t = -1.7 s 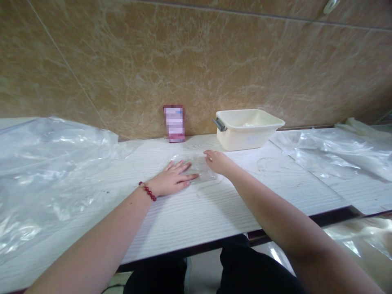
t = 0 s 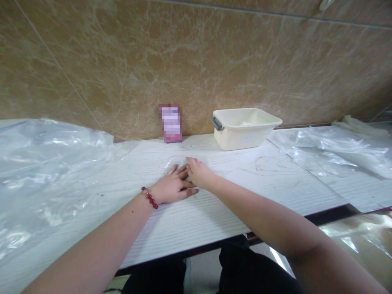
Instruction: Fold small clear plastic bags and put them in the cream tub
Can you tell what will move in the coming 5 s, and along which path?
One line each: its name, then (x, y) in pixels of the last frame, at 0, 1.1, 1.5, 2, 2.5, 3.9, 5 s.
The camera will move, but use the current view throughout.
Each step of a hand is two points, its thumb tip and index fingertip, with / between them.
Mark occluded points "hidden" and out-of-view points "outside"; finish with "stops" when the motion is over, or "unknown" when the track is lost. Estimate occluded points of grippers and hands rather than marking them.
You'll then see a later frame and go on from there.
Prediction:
small clear plastic bag: (190, 169) (185, 170) (189, 169) (181, 173) (178, 174) (184, 165) (183, 171)
left hand: (195, 193)/(199, 189) (183, 186)/(178, 162) (154, 158)/(153, 153) (163, 163)/(160, 158) (164, 162)/(161, 156) (174, 166)/(181, 165) (173, 163)/(175, 156)
right hand: (188, 167)/(186, 159) (190, 169)/(194, 156) (211, 151)/(209, 148) (198, 176)/(194, 173) (194, 186)/(191, 185) (211, 138)/(200, 142) (196, 162)/(191, 162)

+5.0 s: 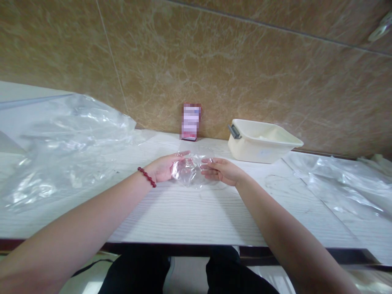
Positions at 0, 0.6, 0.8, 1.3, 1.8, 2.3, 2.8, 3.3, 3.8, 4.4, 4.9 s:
left hand: (187, 159)/(190, 152) (186, 157)/(191, 154) (186, 158)/(190, 152) (183, 157)/(189, 150) (184, 154)/(188, 151) (183, 155)/(184, 151) (186, 156)/(191, 154) (185, 155)/(186, 148) (184, 153)/(185, 146) (184, 155)/(185, 148) (187, 156)/(189, 149)
right hand: (209, 163)/(203, 162) (210, 160)/(203, 162) (208, 162)/(204, 162) (211, 159)/(205, 154) (208, 162)/(201, 159) (208, 164)/(203, 162) (212, 166)/(204, 163) (204, 164)/(202, 155) (201, 169)/(202, 156) (204, 166)/(210, 148) (204, 168)/(203, 167)

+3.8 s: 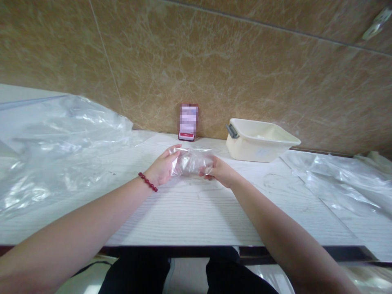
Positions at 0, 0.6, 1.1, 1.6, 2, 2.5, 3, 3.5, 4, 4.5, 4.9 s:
left hand: (181, 153)/(182, 146) (182, 155)/(182, 148) (184, 156)/(186, 149) (182, 156)/(187, 151) (181, 155)/(186, 155) (186, 162)/(185, 154) (185, 163)/(186, 154) (186, 163)/(187, 156) (183, 163)/(186, 155) (185, 165)/(187, 158) (183, 168)/(184, 157)
right hand: (199, 169)/(199, 157) (201, 166)/(208, 148) (201, 168)/(201, 167) (204, 167)/(204, 169) (203, 165)/(203, 167) (205, 162)/(205, 165) (206, 161)/(203, 151) (212, 159)/(211, 158) (205, 165)/(210, 161) (203, 167)/(207, 159) (205, 168)/(206, 160)

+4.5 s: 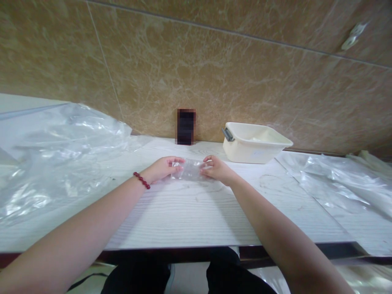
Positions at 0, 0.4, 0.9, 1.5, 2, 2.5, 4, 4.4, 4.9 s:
right hand: (201, 170)/(204, 162) (203, 171)/(203, 163) (203, 168)/(203, 164) (203, 153)/(198, 141) (201, 134)/(192, 122) (199, 134)/(190, 122) (196, 165)/(196, 167) (200, 164)/(199, 166) (182, 172)/(181, 164)

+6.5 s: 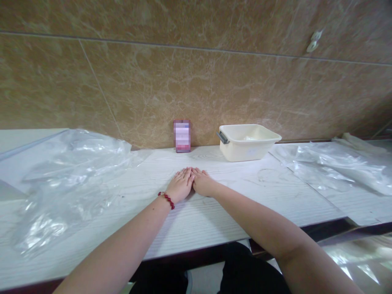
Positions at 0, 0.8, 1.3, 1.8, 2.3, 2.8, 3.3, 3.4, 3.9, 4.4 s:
left hand: (193, 177)/(191, 169) (191, 182)/(187, 172) (191, 184)/(186, 172) (180, 176)/(178, 173) (179, 173)/(178, 174) (179, 164)/(174, 160) (196, 183)/(199, 182) (198, 185)/(200, 177) (181, 164)/(178, 156) (185, 169)/(186, 158)
right hand: (193, 182)/(189, 171) (193, 183)/(194, 171) (196, 183)/(198, 169) (201, 186)/(200, 170) (201, 185)/(199, 170) (189, 167)/(185, 172) (192, 171)/(193, 171) (192, 172)/(192, 171) (192, 169)/(188, 164) (192, 170)/(189, 167)

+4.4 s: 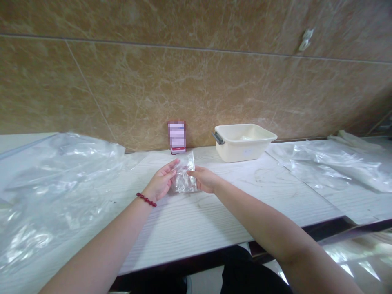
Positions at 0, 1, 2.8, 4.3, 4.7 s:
small clear plastic bag: (184, 175) (194, 159) hidden hidden hidden
left hand: (178, 172)/(180, 161) (171, 165)/(172, 158) (176, 168)/(180, 165) stops
right hand: (186, 172)/(182, 170) (198, 157)/(194, 152) unknown

